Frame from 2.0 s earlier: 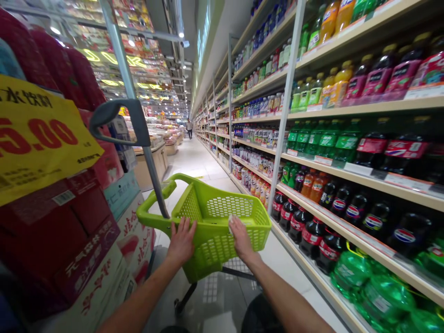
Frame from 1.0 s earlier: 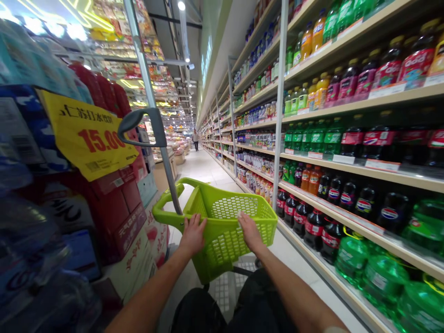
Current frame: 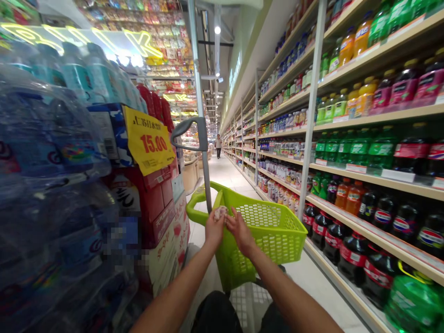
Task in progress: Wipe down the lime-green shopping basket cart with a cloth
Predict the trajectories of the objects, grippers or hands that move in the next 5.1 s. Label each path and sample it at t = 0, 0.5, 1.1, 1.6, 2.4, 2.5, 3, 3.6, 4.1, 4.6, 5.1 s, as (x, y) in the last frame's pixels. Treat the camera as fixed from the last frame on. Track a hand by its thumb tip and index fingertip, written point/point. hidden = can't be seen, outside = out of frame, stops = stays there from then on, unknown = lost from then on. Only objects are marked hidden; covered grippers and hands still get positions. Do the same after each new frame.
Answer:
small whitish cloth: (221, 213) (213, 194) (219, 209) (227, 224) (244, 218) (233, 222) (300, 236) (302, 242) (316, 242) (303, 240) (309, 246)
left hand: (222, 212)/(220, 206) (213, 203)/(220, 200) (220, 222)/(228, 217) (226, 229)/(232, 224) (240, 219)/(240, 214) (234, 225)/(234, 222) (226, 231)/(230, 224) (233, 228)/(232, 226) stops
right hand: (237, 214)/(230, 207) (248, 235)/(245, 223) (252, 241)/(245, 224) (253, 239)/(246, 224) (242, 223)/(241, 214) (238, 224)/(235, 216) (297, 237)/(293, 230) (307, 246)/(301, 234) (322, 247)/(315, 234) (311, 252)/(304, 241) (319, 242)/(314, 238)

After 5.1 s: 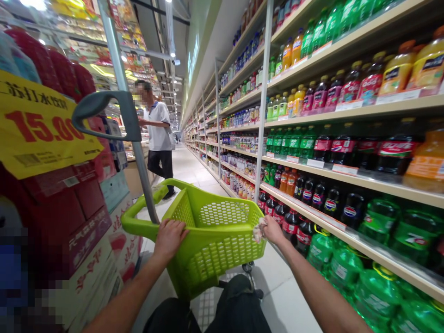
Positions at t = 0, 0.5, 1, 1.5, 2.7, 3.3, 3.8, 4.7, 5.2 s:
lime-green shopping basket cart: (201, 233) (201, 233) (203, 232) (209, 231) (211, 220) (208, 222) (207, 220) (191, 228) (191, 227)
small whitish cloth: (259, 230) (264, 226) (260, 226) (230, 225) (196, 231) (174, 171) (189, 213) (223, 215) (217, 209)
left hand: (188, 229)/(185, 230) (189, 228)/(186, 229) (188, 228)/(187, 230) (167, 226)/(169, 214) (178, 224)/(179, 218) (170, 225)/(170, 220) (179, 223)/(178, 219) (178, 216)/(175, 205) (177, 220)/(178, 207)
right hand: (267, 225)/(263, 222) (269, 228)/(263, 219) (259, 226)/(253, 220) (233, 226)/(227, 220) (202, 237)/(194, 228) (177, 184)/(167, 179) (196, 215)/(187, 207) (228, 213)/(220, 206) (215, 209)/(208, 204)

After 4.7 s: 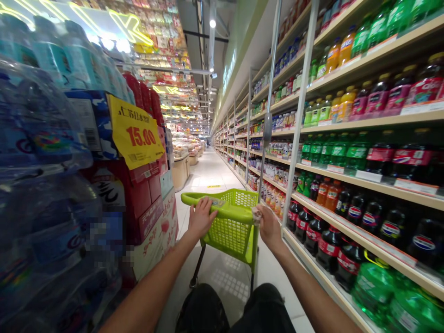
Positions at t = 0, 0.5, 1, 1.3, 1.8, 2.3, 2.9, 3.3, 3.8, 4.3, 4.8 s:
small whitish cloth: (256, 216) (251, 209) (243, 208) (223, 201) (240, 202) (244, 202) (233, 203) (235, 203) (226, 206) (243, 207) (229, 208)
left hand: (217, 210)/(215, 200) (216, 213)/(217, 202) (239, 210)/(242, 203) (222, 205)/(225, 197) (236, 205)/(241, 203) (238, 205)/(243, 203) (232, 202)/(236, 199) (235, 209)/(235, 200) (223, 217)/(222, 200) stops
right hand: (261, 214)/(254, 207) (249, 209)/(242, 203) (251, 206)/(249, 192) (252, 206)/(250, 193) (254, 209)/(257, 193) (258, 210)/(259, 195) (258, 210)/(260, 195) (255, 211)/(256, 197) (229, 213)/(225, 202) (249, 212)/(242, 204) (242, 212)/(234, 205)

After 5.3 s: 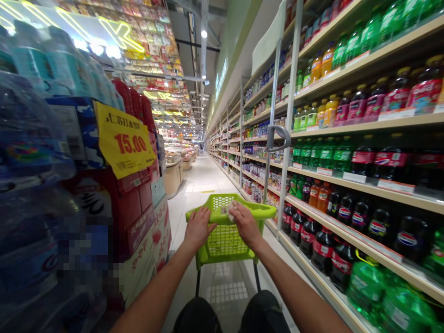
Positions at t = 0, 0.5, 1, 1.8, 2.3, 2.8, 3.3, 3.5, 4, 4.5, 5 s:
small whitish cloth: (230, 212) (251, 209) (255, 206) (238, 213) (237, 214) (244, 212) (225, 212) (229, 214) (236, 215) (238, 213) (229, 214)
left hand: (214, 223)/(213, 212) (214, 222)/(213, 211) (214, 222)/(213, 213) (243, 216)/(241, 210) (231, 216)/(234, 211) (238, 218)/(242, 211) (223, 216)/(227, 209) (224, 217)/(227, 210) (232, 221)/(233, 213) (233, 219)/(234, 211) (228, 219)/(227, 214)
right hand: (242, 216)/(233, 210) (254, 214)/(246, 207) (253, 212)/(246, 204) (239, 222)/(242, 199) (250, 214)/(251, 198) (248, 214)/(249, 199) (249, 214)/(250, 199) (246, 215)/(248, 200) (244, 218)/(244, 205) (245, 217)/(242, 206) (251, 210)/(250, 201)

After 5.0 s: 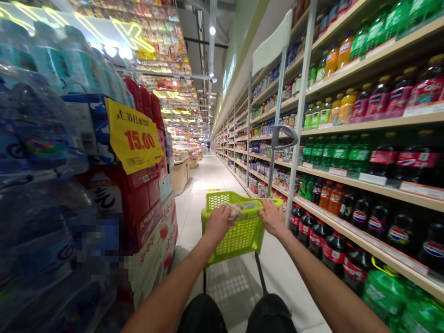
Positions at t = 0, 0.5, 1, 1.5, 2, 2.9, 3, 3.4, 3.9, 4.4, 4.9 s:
lime-green shopping basket cart: (234, 224) (225, 227) (228, 230) (235, 230) (236, 228) (233, 222) (233, 222) (233, 223) (233, 222) (234, 223) (239, 219)
small whitish cloth: (234, 213) (236, 220) (257, 224) (232, 229) (192, 230) (245, 217) (255, 220) (278, 214) (282, 211) (264, 213) (229, 237)
left hand: (233, 218)/(233, 213) (230, 224)/(237, 215) (245, 232)/(250, 220) (227, 237)/(232, 227) (197, 237)/(202, 227) (243, 219)/(249, 216) (250, 217)/(259, 215) (228, 238)/(228, 222) (229, 238)/(229, 222) (227, 239)/(228, 223) (222, 228)/(223, 223)
right hand: (257, 210)/(256, 200) (251, 215)/(245, 214) (279, 215)/(276, 213) (262, 223)/(259, 218) (258, 224)/(255, 216) (248, 227)/(250, 212) (252, 226)/(253, 214) (281, 225)/(273, 219) (282, 221)/(276, 212) (259, 222)/(253, 218) (235, 229)/(232, 225)

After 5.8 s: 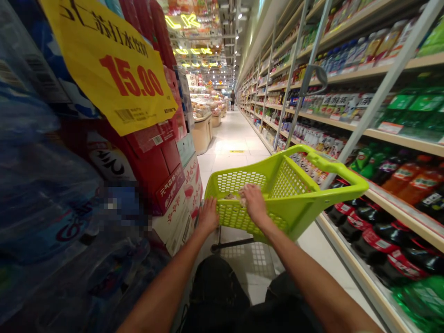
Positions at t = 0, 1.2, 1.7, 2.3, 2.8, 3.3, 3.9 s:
lime-green shopping basket cart: (267, 196) (270, 194) (260, 190) (260, 190) (261, 187) (262, 189) (267, 193)
small whitish cloth: (243, 195) (298, 186) (358, 175) (306, 210) (295, 215) (270, 185) (281, 189)
left hand: (217, 212)/(218, 199) (240, 214)/(238, 197) (238, 209)/(237, 194) (239, 208)/(238, 193) (240, 208)/(239, 192) (237, 209)/(238, 193) (238, 211)/(238, 196)
right hand: (242, 197)/(236, 193) (307, 198)/(295, 190) (339, 190)/(330, 179) (319, 221)/(306, 206) (306, 220)/(298, 206) (274, 197)/(267, 191) (279, 196)/(271, 190)

